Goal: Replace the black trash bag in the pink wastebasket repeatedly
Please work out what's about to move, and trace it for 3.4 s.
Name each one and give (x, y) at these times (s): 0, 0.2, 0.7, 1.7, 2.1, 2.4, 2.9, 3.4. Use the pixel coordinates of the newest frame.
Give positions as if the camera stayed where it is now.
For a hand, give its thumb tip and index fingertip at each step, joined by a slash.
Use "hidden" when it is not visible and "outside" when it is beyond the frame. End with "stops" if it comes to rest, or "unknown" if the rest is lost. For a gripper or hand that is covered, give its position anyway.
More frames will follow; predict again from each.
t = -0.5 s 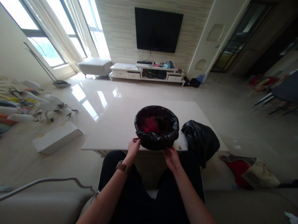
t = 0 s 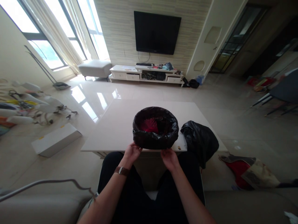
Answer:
pink wastebasket lined with black bag: (156, 128) (155, 129) (155, 128) (163, 132) (162, 128) stops
left hand: (139, 143)/(137, 141) (136, 139)/(137, 138) (137, 139)/(138, 136) (143, 140)/(144, 139) (138, 140)/(139, 141) stops
right hand: (165, 147)/(168, 147) (165, 145)/(165, 146) (170, 143)/(170, 144) (162, 146)/(161, 139) (173, 141)/(169, 139) (167, 143)/(164, 137) (175, 140)/(170, 138) (167, 142)/(165, 140)

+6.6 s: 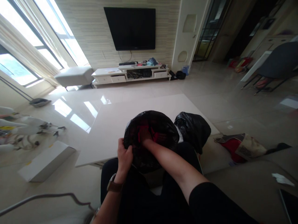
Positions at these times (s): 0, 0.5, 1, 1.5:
pink wastebasket lined with black bag: (151, 140) (150, 139) (148, 137) (136, 130)
left hand: (130, 146)/(128, 143) (130, 146)/(127, 142) (128, 144)/(125, 141) (124, 135)/(116, 134)

